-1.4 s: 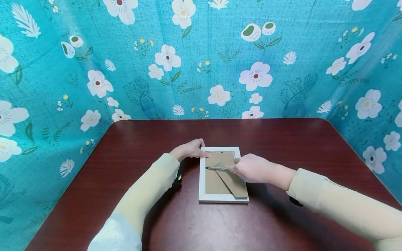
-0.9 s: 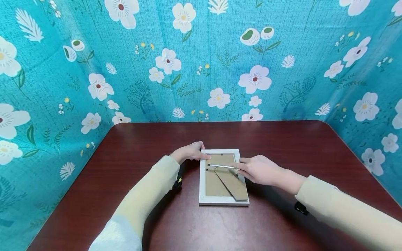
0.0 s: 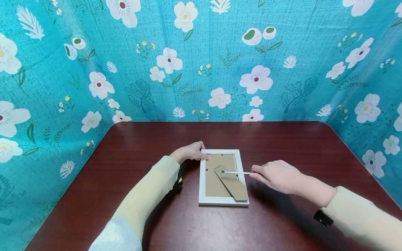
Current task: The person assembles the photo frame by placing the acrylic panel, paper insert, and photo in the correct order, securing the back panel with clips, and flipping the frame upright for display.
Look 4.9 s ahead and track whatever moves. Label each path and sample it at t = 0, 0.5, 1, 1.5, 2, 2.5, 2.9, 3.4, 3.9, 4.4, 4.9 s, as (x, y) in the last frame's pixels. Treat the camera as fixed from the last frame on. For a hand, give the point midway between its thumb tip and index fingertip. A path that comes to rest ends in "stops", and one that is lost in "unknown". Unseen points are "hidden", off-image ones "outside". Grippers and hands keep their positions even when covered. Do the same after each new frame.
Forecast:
black and yellow screwdriver: (258, 174) (254, 188) (253, 188) (254, 189) (253, 189) (254, 188) (254, 186) (252, 188) (251, 189) (253, 188) (253, 191)
right hand: (259, 179) (260, 189) (256, 192) (258, 193) (256, 193) (256, 192) (255, 192) (253, 193) (254, 194) stops

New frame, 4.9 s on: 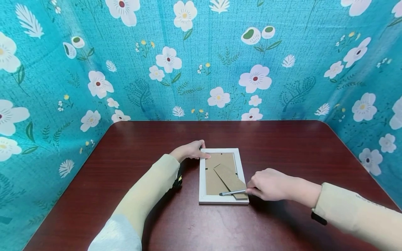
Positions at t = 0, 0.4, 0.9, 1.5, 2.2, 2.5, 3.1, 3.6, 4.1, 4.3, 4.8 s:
black and yellow screwdriver: (252, 190) (254, 189) (254, 180) (255, 186) (255, 188) (254, 189) (252, 186) (253, 185) (258, 172) (260, 166) (277, 162)
right hand: (255, 194) (257, 193) (255, 185) (256, 190) (254, 191) (254, 192) (253, 192) (251, 190) (256, 178) (259, 173) (277, 166)

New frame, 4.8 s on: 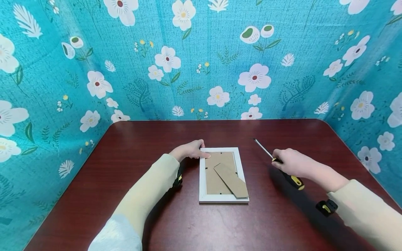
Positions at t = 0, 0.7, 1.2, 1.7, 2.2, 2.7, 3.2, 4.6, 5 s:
white photo frame: (222, 174) (222, 174) (222, 174) (222, 174) (222, 174) (223, 172) (224, 171) (217, 168) (217, 167)
left hand: (210, 154) (209, 154) (209, 154) (209, 153) (210, 153) (211, 148) (211, 146) (210, 164) (214, 163)
right hand: (277, 164) (282, 167) (282, 167) (282, 162) (259, 150) (229, 144) (220, 146) (223, 142) (223, 139)

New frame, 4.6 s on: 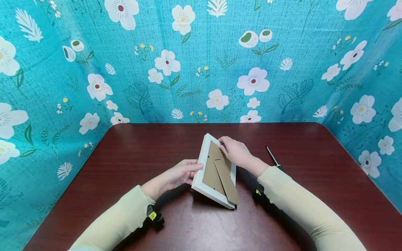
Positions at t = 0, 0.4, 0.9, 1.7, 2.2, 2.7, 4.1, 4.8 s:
white photo frame: (216, 171) (216, 170) (216, 167) (223, 166) (226, 168) (229, 165) (226, 168) (226, 172)
left hand: (209, 166) (213, 165) (219, 161) (230, 165) (226, 165) (207, 157) (209, 162) (210, 162)
right hand: (222, 145) (221, 142) (219, 131) (222, 133) (228, 135) (245, 135) (243, 157) (242, 162)

